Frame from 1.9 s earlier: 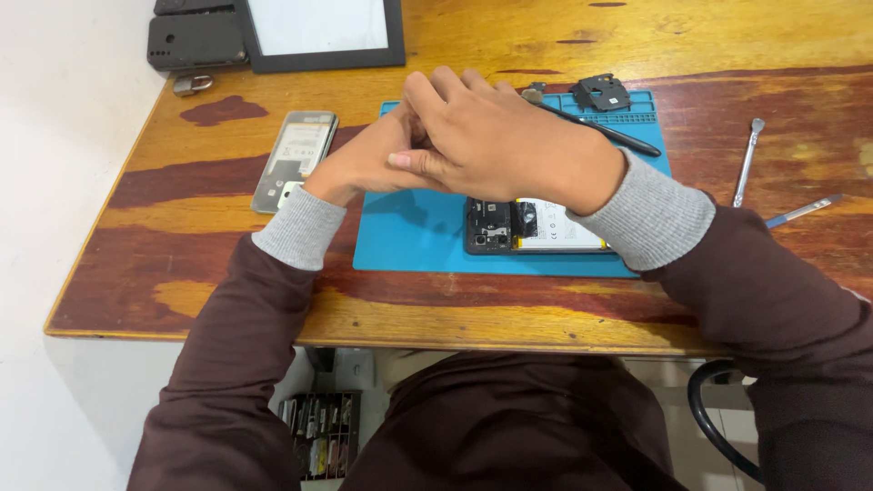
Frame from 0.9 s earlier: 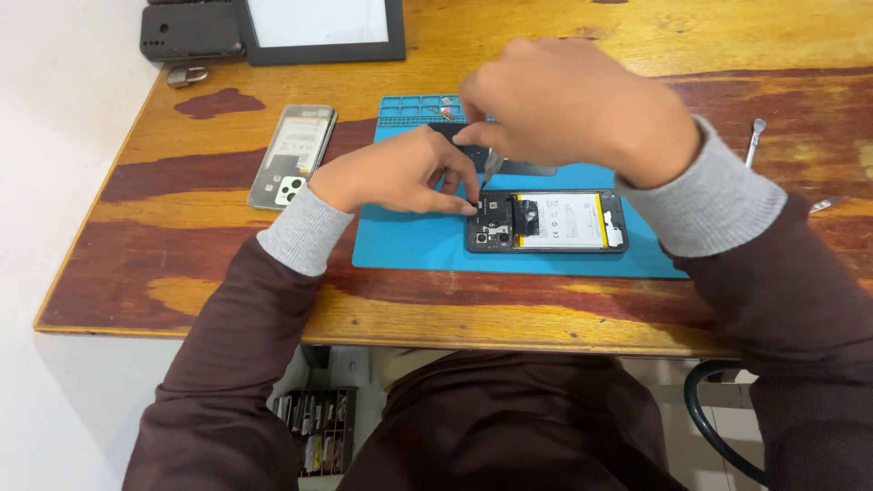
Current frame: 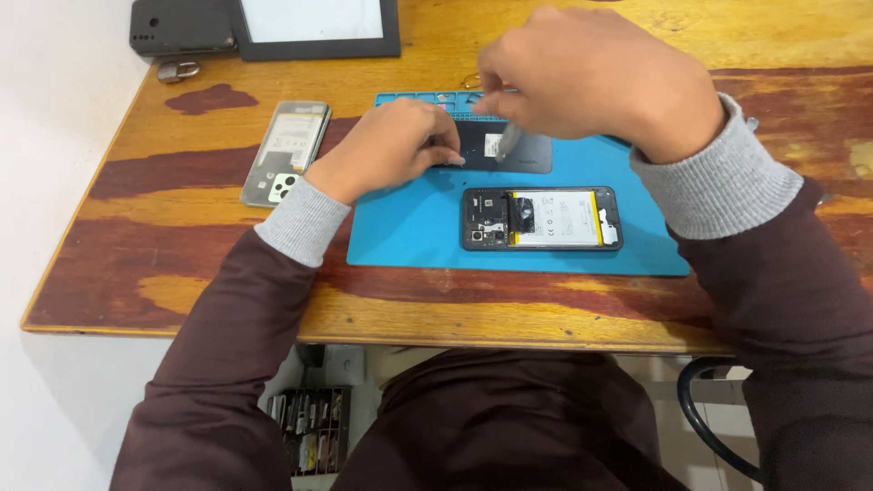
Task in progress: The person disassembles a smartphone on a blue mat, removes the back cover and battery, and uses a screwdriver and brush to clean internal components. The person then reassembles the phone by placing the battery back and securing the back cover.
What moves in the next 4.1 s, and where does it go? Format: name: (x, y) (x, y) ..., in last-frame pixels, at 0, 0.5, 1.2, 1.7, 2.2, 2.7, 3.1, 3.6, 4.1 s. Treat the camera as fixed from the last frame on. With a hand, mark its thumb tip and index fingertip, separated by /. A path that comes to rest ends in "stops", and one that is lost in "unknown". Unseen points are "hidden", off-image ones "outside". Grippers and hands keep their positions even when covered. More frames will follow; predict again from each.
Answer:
left hand: (458, 160)/(449, 150) (463, 175)/(460, 157) (454, 170)/(449, 153) (433, 210)/(462, 178) (426, 207)/(452, 174) (417, 199)/(439, 177) (419, 202)/(442, 177) (423, 225)/(410, 195) (443, 191)/(421, 171)
right hand: (483, 106)/(503, 94) (477, 217)/(492, 196) (469, 207)/(489, 179) (431, 200)/(437, 151) (424, 187)/(428, 147) (424, 192)/(422, 153) (424, 193)/(419, 152) (442, 200)/(456, 180) (478, 232)/(510, 203)

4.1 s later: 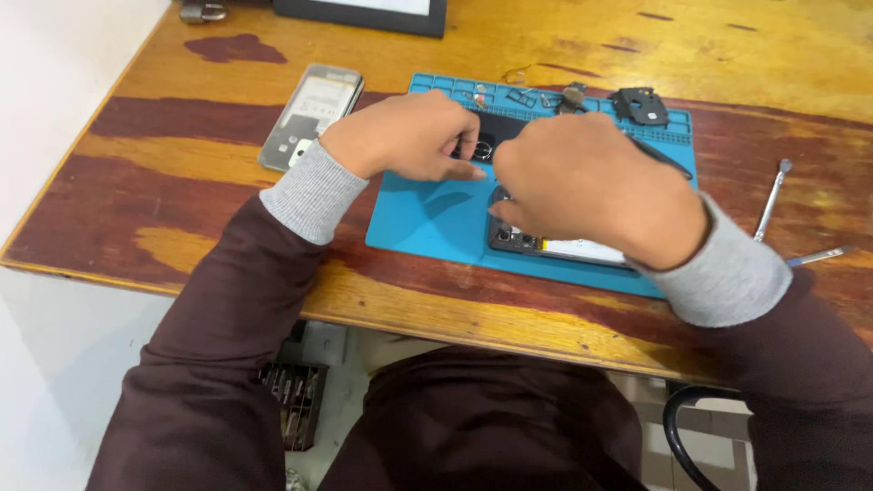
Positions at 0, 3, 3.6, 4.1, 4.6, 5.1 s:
opened black smartphone body: hidden (617, 217) (595, 165) (508, 108) (503, 127) (543, 23)
white battery with yellow edges: hidden (623, 219) hidden hidden hidden (553, 59)
silver precision screwdriver: hidden (706, 77) (744, 46) (570, 24) (516, 65) hidden
left hand: (473, 181)/(452, 157) (520, 240)/(526, 215) (539, 149)/(542, 135) (479, 64)/(469, 95) (482, 71)/(479, 101) (473, 19)/(489, 32)
right hand: (511, 231)/(549, 205) (700, 82)/(727, 96) (705, 48)/(732, 68) (549, 124)/(605, 54) (525, 169)/(529, 90) (572, 41)/(515, 48)

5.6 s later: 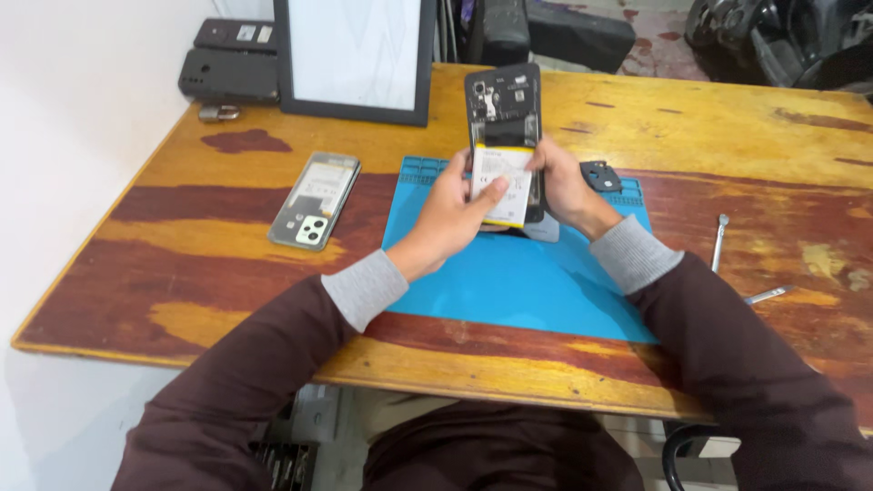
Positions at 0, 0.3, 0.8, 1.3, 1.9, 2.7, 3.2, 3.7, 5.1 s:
opened black smartphone body: (505, 143) (534, 155) (529, 151) (530, 155) (532, 156) (550, 180) (542, 193) (530, 201) (560, 169)
white battery with yellow edges: (501, 185) (524, 191) (524, 202) (521, 205) (522, 203) (535, 221) (541, 216) (528, 211) (525, 213)
silver precision screwdriver: hidden hidden (576, 143) (593, 135) (607, 126) (631, 115) (613, 125) (599, 134) (648, 111)
left hand: (504, 181)/(493, 153) (521, 189)/(521, 166) (529, 205)/(521, 170) (524, 205)/(520, 174) (523, 205)/(520, 172) (534, 223)/(540, 190) (532, 202)/(542, 202) (526, 196)/(530, 208) (518, 203)/(528, 182)
right hand: (532, 155)/(503, 146) (533, 192)/(522, 148) (532, 203)/(538, 125) (551, 171)/(569, 154) (561, 168)/(588, 154) (576, 136)/(613, 139) (573, 142)/(599, 153) (560, 150)/(586, 159) (601, 118)/(628, 132)

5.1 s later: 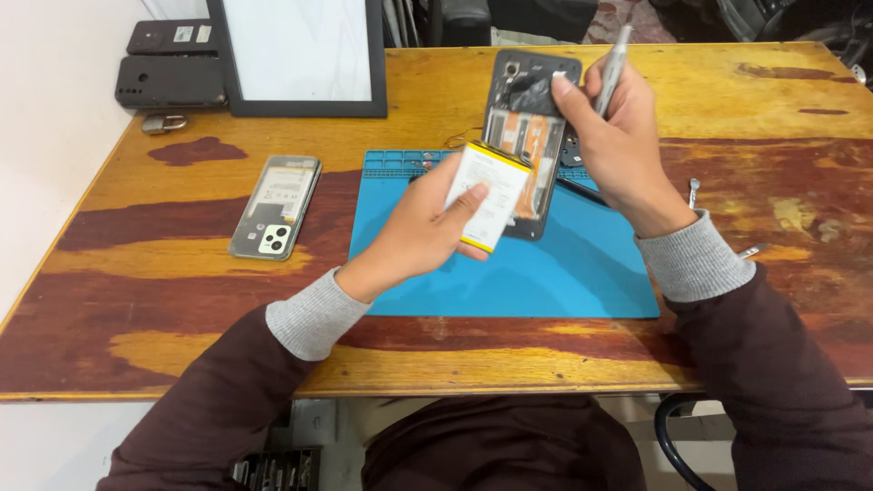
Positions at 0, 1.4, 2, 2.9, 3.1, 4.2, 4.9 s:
opened black smartphone body: (527, 142) (582, 130) (556, 153) (503, 175) (503, 172) (492, 167) (376, 131)
white battery with yellow edges: (486, 196) (479, 269) (471, 270) stops
silver precision screwdriver: (612, 71) (627, 64) (606, 71) (583, 88) (584, 87) (598, 93) (552, 158)
left hand: (483, 184)/(494, 159) (515, 274)/(482, 245) (505, 250)/(487, 231) (473, 165)/(481, 179) (472, 164)/(480, 180) (456, 152)/(470, 169) (327, 84)/(395, 107)
right hand: (564, 83)/(593, 96) (588, 85)/(581, 96) (570, 90)/(568, 99) (521, 144)/(565, 111) (521, 150)/(564, 108) (582, 69)/(581, 96) (554, 153)/(570, 157)

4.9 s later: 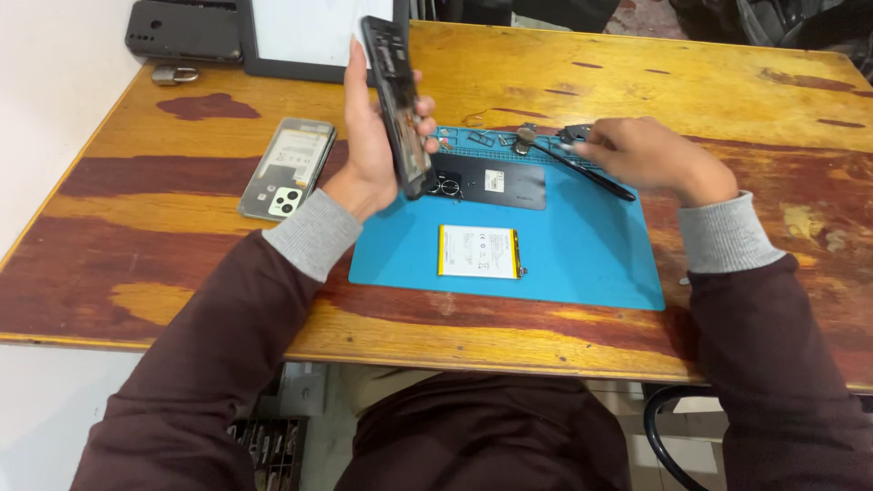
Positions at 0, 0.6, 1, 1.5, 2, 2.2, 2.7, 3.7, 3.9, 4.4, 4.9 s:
opened black smartphone body: (397, 108) (411, 112) (390, 122) (401, 143) (440, 185) (446, 188) (443, 187) (447, 185) (448, 188) (444, 185) (469, 173)
silver precision screwdriver: (576, 149) (647, 184) stops
metal pry tool: (745, 186) (745, 186) (741, 232) (733, 122) (523, 120) (507, 138) (507, 143) (510, 144) (513, 141) (499, 128) (529, 121)
left hand: (353, 54)/(418, 85) (415, 78)/(415, 86) (403, 86)/(410, 86) (364, 59)/(424, 92) (426, 101)/(446, 152) (435, 110)/(458, 149) (438, 116)/(454, 146) (453, 130)/(445, 141) (457, 133)/(447, 142) (442, 111)/(460, 133) (490, 145)/(484, 116)
right hand: (573, 146)/(588, 152) (678, 153)/(687, 161) (671, 199)/(696, 206) (655, 132)/(662, 128) (499, 163)/(486, 130) (490, 173)/(476, 142) (490, 176)/(481, 146) (489, 187)/(480, 147) (490, 185)/(482, 141) (453, 277)/(498, 111) (481, 284)/(536, 86)

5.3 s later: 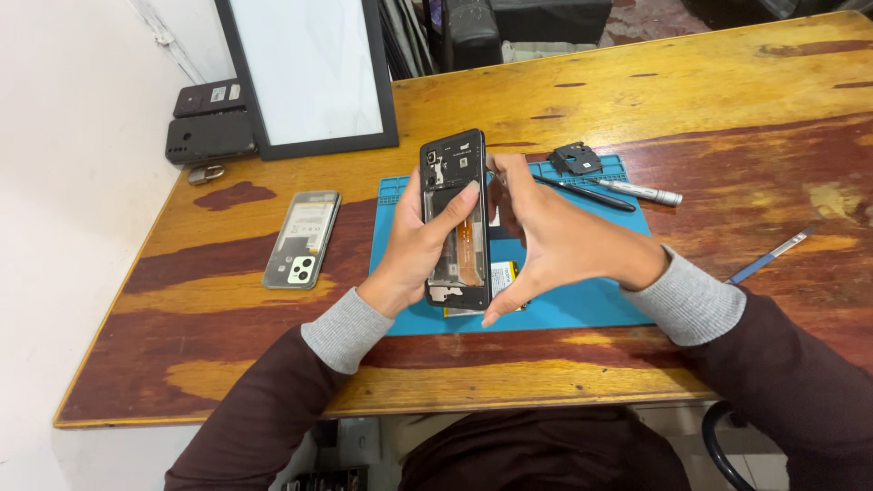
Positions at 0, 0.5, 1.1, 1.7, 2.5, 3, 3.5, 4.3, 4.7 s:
opened black smartphone body: (456, 221) (453, 222) (445, 213) (423, 189) (450, 214) (425, 185) (438, 202) (422, 192) (412, 187)
metal pry tool: (491, 166) (495, 181) (485, 193) (464, 239) (480, 279) (472, 246) (471, 263) (474, 259) (478, 253)
left hand: (471, 189)/(466, 166) (472, 191)/(471, 168) (462, 180)/(459, 159) (425, 152)/(430, 139) (465, 181)/(471, 172) (426, 151)/(434, 138) (445, 165)/(455, 167) (414, 155)/(425, 145) (399, 152)/(406, 141)
right hand: (491, 323)/(470, 159) (478, 321)/(488, 201) (463, 327)/(488, 225) (447, 291)/(479, 257) (442, 328)/(481, 334) (449, 280)/(461, 293) (446, 286)/(459, 311) (449, 274)/(472, 305) (454, 264)/(468, 295)

